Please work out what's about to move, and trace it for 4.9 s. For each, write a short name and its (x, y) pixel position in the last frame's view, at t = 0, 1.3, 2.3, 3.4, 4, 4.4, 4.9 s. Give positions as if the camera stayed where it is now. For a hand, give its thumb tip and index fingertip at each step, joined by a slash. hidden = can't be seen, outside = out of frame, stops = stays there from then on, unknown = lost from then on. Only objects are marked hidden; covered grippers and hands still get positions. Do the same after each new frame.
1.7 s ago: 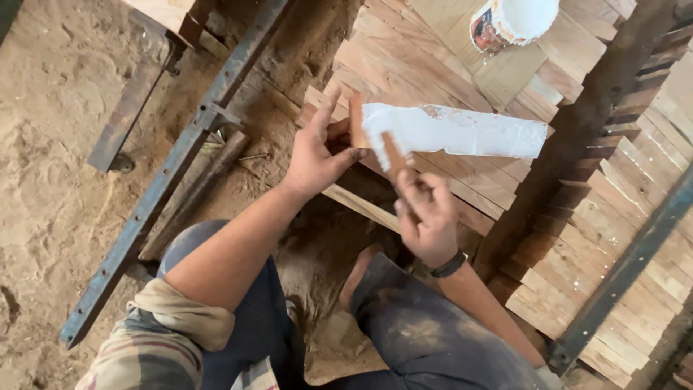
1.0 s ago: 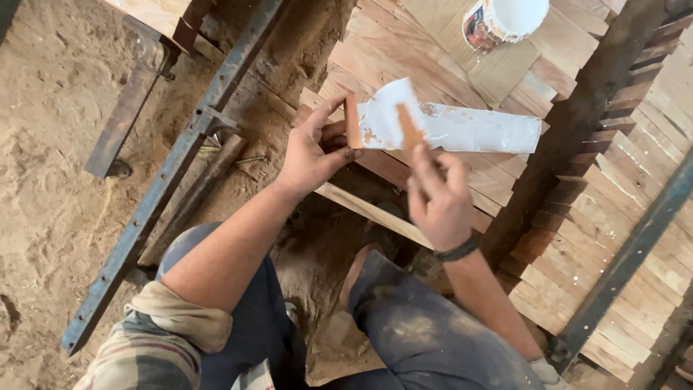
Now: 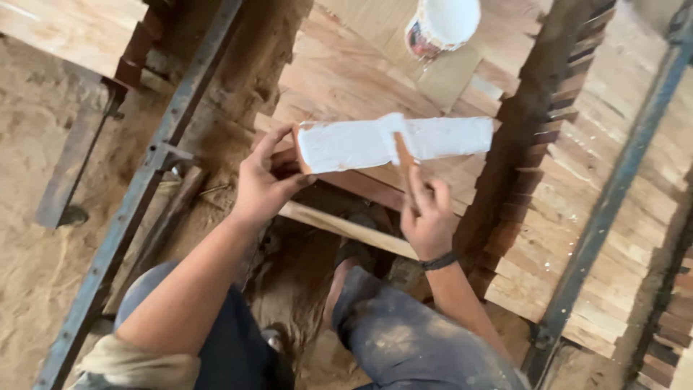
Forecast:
wooden glue spreader stick: (403, 155) (517, 139) (484, 256) (469, 257) (463, 263) (466, 263) (480, 259)
brown grained wooden plank: (392, 142) (392, 145) (353, 217) (348, 220) (346, 219) (348, 218) (354, 222)
left hand: (309, 177)/(293, 125) (277, 159)/(282, 130) (262, 178)/(263, 164) (251, 182)/(244, 177) (235, 192)/(237, 179) (236, 189)/(237, 178) (239, 166)/(230, 156)
right hand: (411, 197)/(415, 169) (492, 148)/(503, 136) (448, 264)/(450, 256) (439, 274)/(441, 263) (436, 279)/(436, 267) (439, 278)/(439, 265) (454, 262)/(455, 251)

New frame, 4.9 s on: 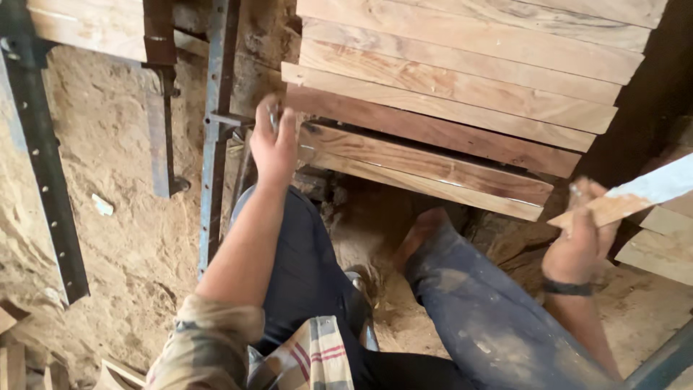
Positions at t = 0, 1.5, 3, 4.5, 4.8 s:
wooden glue spreader stick: (628, 197) outside outside (578, 112) (639, 101)
light wooden plank with dark knot: (439, 108) (456, 70) (436, 58) (450, 123) (446, 127)
left hand: (289, 114)/(281, 103) (267, 38)/(275, 38) (391, 74)/(393, 42) (325, 151)/(249, 52) (315, 153)/(257, 70)
right hand: (578, 201)/(584, 184) outside outside (559, 168)/(590, 139) (605, 151)/(647, 116)

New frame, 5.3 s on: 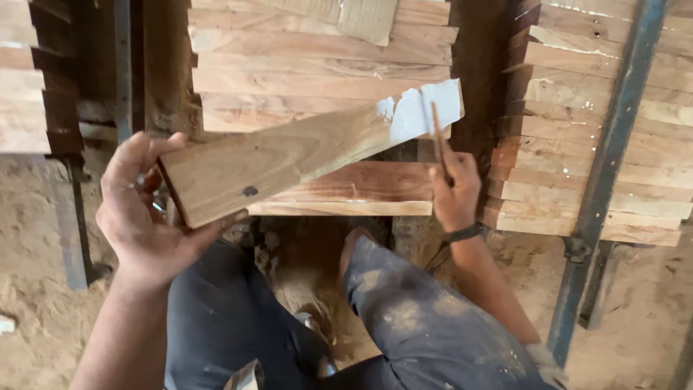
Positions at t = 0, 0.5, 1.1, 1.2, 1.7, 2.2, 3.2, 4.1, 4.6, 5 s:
wooden glue spreader stick: (436, 132) (411, 104) (421, 159) (444, 163) (471, 247) outside (348, 208) (379, 145) (316, 201) (350, 184)
light wooden plank with dark knot: (314, 149) (318, 151) (331, 155) (328, 156) (316, 148) (327, 193) (339, 248) (307, 220) (308, 209) (307, 205)
left hand: (235, 197)/(139, 136) (244, 206)/(165, 142) (260, 211)/(178, 136) (263, 209)/(180, 135) (230, 198)/(144, 130) (256, 250)/(151, 196) (288, 307)/(204, 263) (263, 296)/(199, 250) (265, 285)/(215, 228) (266, 274)/(214, 221)
right hand: (436, 169)/(442, 145) (417, 147)/(425, 119) (413, 186)/(425, 163) (432, 193)/(443, 171) (448, 329)/(438, 327) outside/(682, 269) (378, 248)/(377, 217) (388, 174)/(385, 151) (346, 235)/(333, 206) (360, 216)/(357, 188)

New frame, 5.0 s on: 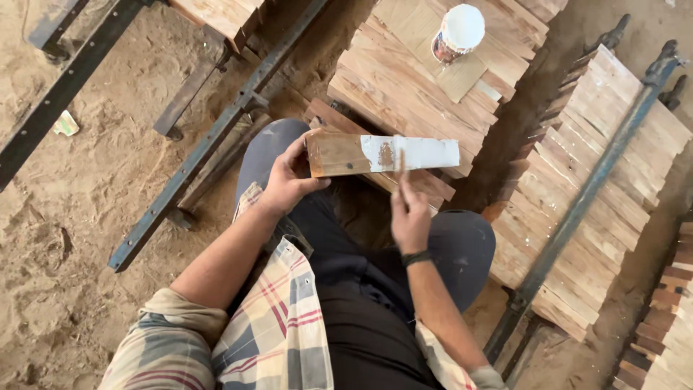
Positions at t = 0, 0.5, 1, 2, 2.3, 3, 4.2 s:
wooden glue spreader stick: (402, 168) (415, 180) (405, 162) (426, 164) (363, 167) (343, 161) (518, 189)
light wooden plank with dark knot: (383, 154) (382, 155) (376, 153) (376, 154) (380, 152) (378, 151) (408, 133)
left hand: (328, 184)/(321, 133) (324, 185)/(318, 134) (313, 181)/(307, 130) (310, 182)/(306, 130) (317, 180)/(311, 128) (316, 178)/(307, 126) (377, 159)/(362, 100)
right hand: (396, 192)/(404, 173) (396, 199)/(407, 180) (399, 195)/(407, 170) (417, 181)/(427, 165) (373, 202)/(378, 178) (347, 204)/(353, 177) (508, 215)/(506, 203)

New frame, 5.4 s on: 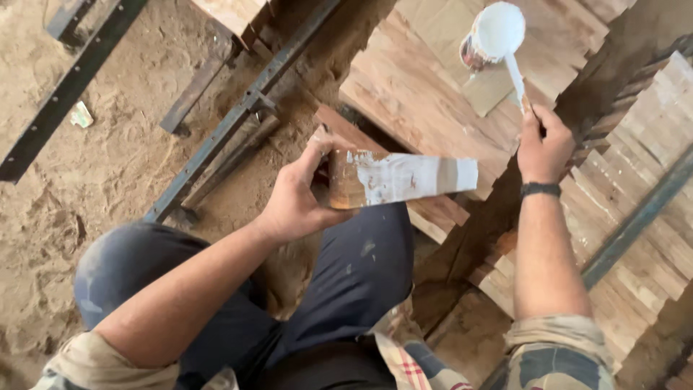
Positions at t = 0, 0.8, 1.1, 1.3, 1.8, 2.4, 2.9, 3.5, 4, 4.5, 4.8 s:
wooden glue spreader stick: (519, 87) (519, 37) (509, 63) (511, 80) (462, 154) (414, 177) (388, 214) (442, 193) (457, 185) (381, 177) (470, 208)
light wooden plank with dark knot: (403, 178) (380, 179) (383, 179) (386, 175) (398, 148) (410, 162) (405, 162) (404, 165) (400, 164) (398, 166) (393, 167)
left hand: (354, 210)/(347, 148) (333, 220)/(322, 166) (330, 217)/(323, 163) (333, 210)/(322, 155) (361, 175)/(350, 108) (365, 185)/(359, 115) (354, 182)/(349, 116) (351, 189)/(345, 121) (342, 190)/(336, 125) (334, 188)/(325, 122) (327, 184)/(318, 120)
right hand: (529, 113)/(529, 106) (515, 34)/(522, 36) (514, 61)/(509, 68) (526, 87)/(516, 85) (481, 180)/(466, 166) (408, 224)/(421, 197) (391, 249)/(393, 222) (425, 221)/(438, 197) (433, 212)/(446, 191) (388, 228)/(396, 204) (454, 221)/(468, 204)

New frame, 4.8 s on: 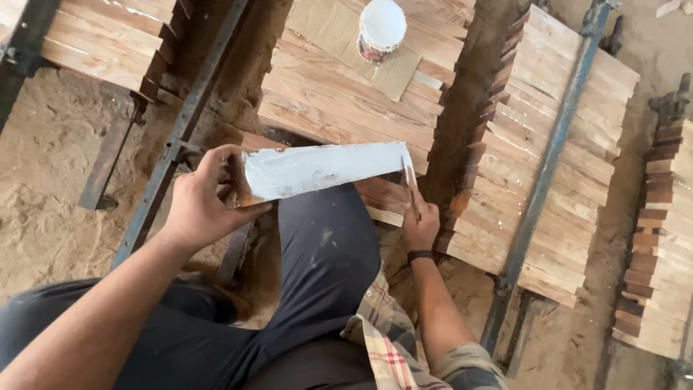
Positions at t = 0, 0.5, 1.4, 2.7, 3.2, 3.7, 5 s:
wooden glue spreader stick: (412, 184) (393, 161) (461, 158) (449, 201) (450, 165) (448, 166) (452, 124)
light wooden plank with dark knot: (323, 169) (318, 152) (310, 118) (315, 142) (323, 131) stops
light wooden plank: (341, 133) (341, 133) (341, 133) (341, 133) (337, 131) (336, 132) (302, 86)
left hand: (267, 204)/(237, 146) (256, 182)/(232, 121) (251, 116)/(222, 73) (254, 138)/(248, 130) (269, 116)/(264, 115) (266, 115)/(264, 116) (204, 55)/(221, 62)
right hand: (402, 201)/(408, 181) (398, 196)/(401, 175) (442, 170)/(443, 168) (435, 211)/(436, 208) (438, 183)/(439, 178) (438, 181)/(438, 180) (430, 150)/(431, 147)

